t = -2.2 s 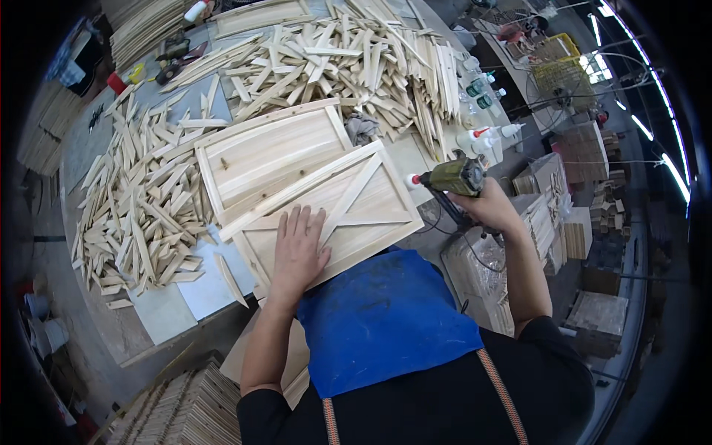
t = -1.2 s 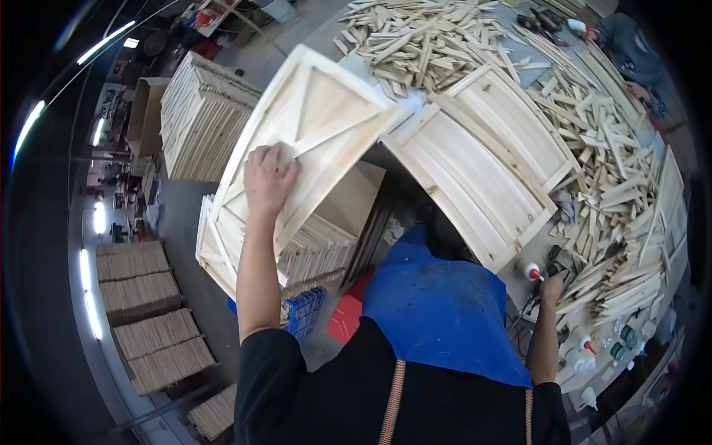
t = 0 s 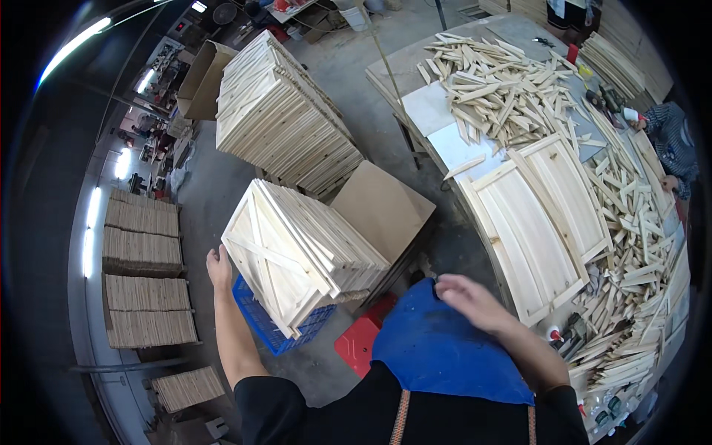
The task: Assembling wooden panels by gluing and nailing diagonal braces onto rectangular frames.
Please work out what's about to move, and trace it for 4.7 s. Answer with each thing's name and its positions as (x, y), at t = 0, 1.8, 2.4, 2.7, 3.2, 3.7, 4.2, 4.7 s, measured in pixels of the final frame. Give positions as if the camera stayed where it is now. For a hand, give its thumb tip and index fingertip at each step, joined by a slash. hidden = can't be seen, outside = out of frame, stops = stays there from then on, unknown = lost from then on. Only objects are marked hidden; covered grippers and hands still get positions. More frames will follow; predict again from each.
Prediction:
X-braced wooden panel: (273, 256) (265, 235) (249, 237) (254, 237) (259, 240) (270, 243) (283, 235) (281, 233)
stack of X-braced wooden panels: (291, 251) (276, 228) (279, 245) (284, 243) (289, 245) (287, 243) (296, 236) (298, 231)
left hand: (221, 246)/(213, 250) (222, 254)/(241, 251) (235, 254)/(254, 242) (236, 257)/(258, 246) (219, 230)/(246, 223) (274, 297)/(296, 280) (288, 292)/(311, 273) (278, 284)/(300, 270)
right hand: (446, 296)/(442, 280) (295, 214)/(318, 206) (264, 205)/(273, 219) (268, 205)/(280, 214) (251, 184)/(264, 198) (317, 215)/(326, 237) (320, 214)/(324, 230) (307, 202)/(309, 216)

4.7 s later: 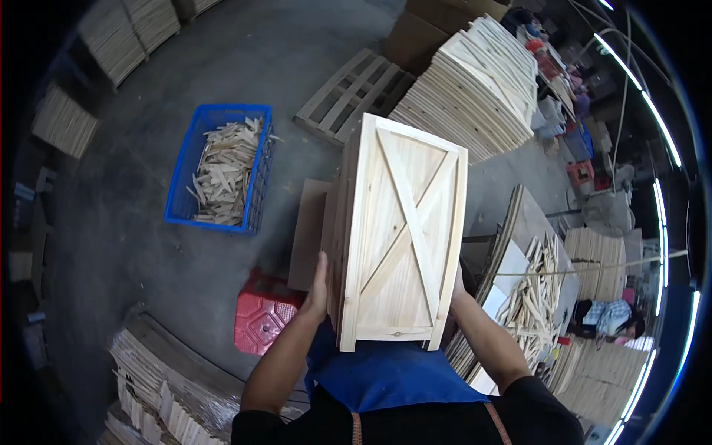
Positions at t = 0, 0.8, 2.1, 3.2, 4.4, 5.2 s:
X-braced wooden panel: (404, 231) (424, 241) (415, 255) (440, 263) hidden hidden
stack of X-braced wooden panels: (396, 234) (394, 242) (409, 259) (412, 250) hidden hidden
left hand: (322, 250)/(343, 253) (383, 189)/(405, 207) (384, 236)/(396, 241) (432, 210)/(425, 205) (451, 399)/(465, 397) (450, 398)/(464, 396)
right hand: (445, 243)/(419, 239) (439, 213)/(414, 208) (438, 245)/(423, 242) (464, 342)/(450, 337) outside outside

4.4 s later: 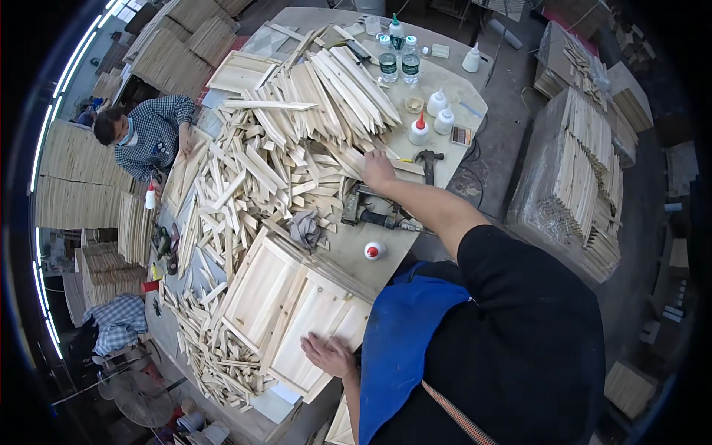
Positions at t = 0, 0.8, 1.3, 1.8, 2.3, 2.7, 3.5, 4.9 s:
long pointed wooden strip: (354, 164) (347, 162) (272, 289) (282, 322) (299, 319) (296, 326) (273, 337) (271, 352)
white glue bottle with red nozzle: (374, 251) (374, 251) (374, 251) (374, 251) (378, 245) (377, 256) (308, 324) (307, 330)
left hand: (331, 338)/(309, 334) (332, 338)/(310, 334) (270, 303)/(281, 276) (282, 329)/(285, 317) (299, 325)/(287, 319) (298, 331)/(289, 323) (272, 347)/(276, 337) (268, 354)/(273, 341)
right hand: (364, 167)/(368, 159) (372, 191)/(372, 184) (350, 329)/(341, 326) (401, 238)/(398, 255) (383, 225)/(373, 244) (382, 234)/(376, 247) (329, 297)/(316, 278) (329, 299)/(320, 286)

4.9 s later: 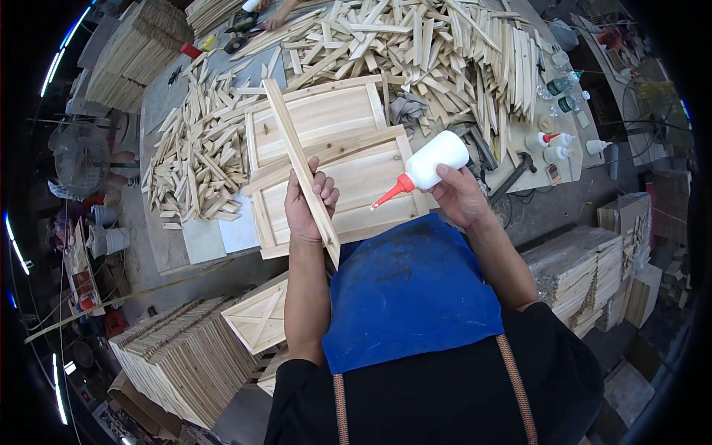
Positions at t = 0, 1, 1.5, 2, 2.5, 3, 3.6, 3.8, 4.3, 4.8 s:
long pointed wooden strip: (301, 170) (328, 169) (334, 170) (338, 169) (341, 172) (344, 171) (360, 167) (366, 165) (359, 167) (328, 194)
white glue bottle with red nozzle: (432, 164) (376, 218) (378, 215) (382, 224) (384, 223) (386, 219) (421, 130) (442, 97) (497, 73) (447, 162)
left hand: (294, 169)/(318, 159) (311, 158)/(333, 146) (316, 157)/(337, 151) (321, 155)/(342, 155) (323, 156)/(348, 160) (327, 157)/(349, 161) (345, 154)/(369, 161) (351, 154)/(372, 160) (341, 165)/(360, 173) (319, 210)/(321, 193)
right hand: (440, 165)/(428, 151) (379, 238)/(381, 195) (387, 233)/(385, 186) (386, 247)/(386, 201) (386, 243)/(393, 204) (387, 235)/(394, 198) (400, 145)/(414, 113) (413, 112)/(426, 86) (474, 69)/(474, 68) (439, 159)/(426, 161)

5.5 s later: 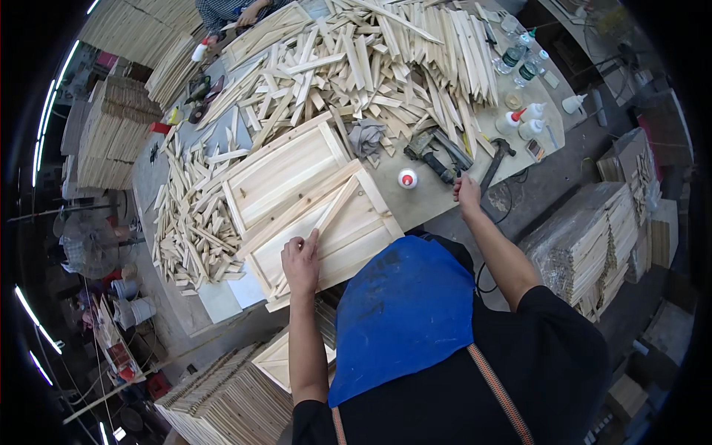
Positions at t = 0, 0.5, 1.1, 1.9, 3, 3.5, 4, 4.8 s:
long pointed wooden strip: (316, 231) (321, 236) (328, 237) stops
left hand: (314, 246)/(314, 231) (324, 243)/(324, 228) (329, 243)/(329, 226) (341, 235)/(332, 226) (340, 237)/(334, 239) (344, 233)/(336, 230) (309, 302)/(289, 288) (312, 302)/(291, 287)
right hand: (461, 172)/(454, 182) (441, 172)/(445, 163) (439, 169)/(444, 157) (298, 287)/(290, 281) (309, 288)/(301, 282) (308, 283)/(294, 280) (384, 199)/(372, 175) (442, 158)/(444, 139)

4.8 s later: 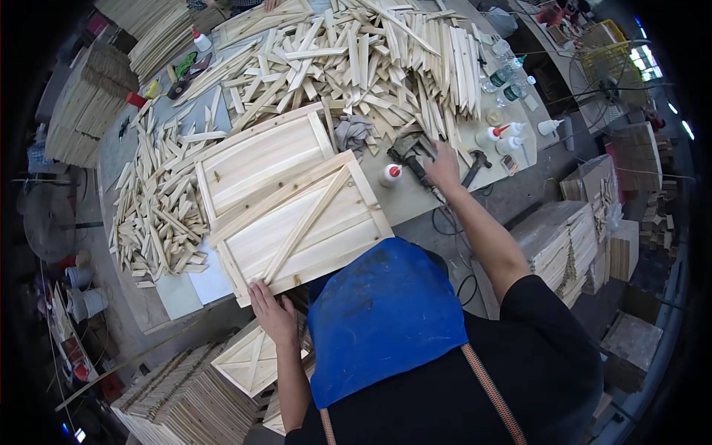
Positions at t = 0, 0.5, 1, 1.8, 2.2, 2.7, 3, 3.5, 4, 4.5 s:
pneumatic nail gun: (415, 156) (418, 156) (438, 157) (369, 177) (327, 219) (278, 269) (276, 271) (402, 197) (425, 176) (407, 167)
left hand: (283, 296)/(263, 278) (323, 291)/(308, 273) (261, 302)/(244, 286) (265, 297)/(255, 283) (267, 295)/(256, 281) (271, 291)/(253, 278) (272, 292)/(253, 280) (268, 295)/(259, 279) (287, 293)/(269, 270) (312, 302)/(285, 283)
right hand: (427, 161)/(431, 143) (415, 171)/(419, 147) (437, 162)/(439, 162) (368, 186)/(378, 190) (331, 233)/(343, 227) (291, 282)/(297, 270) (286, 287)/(293, 272) (397, 217)/(408, 212) (429, 194)/(437, 176) (410, 167)/(412, 157)

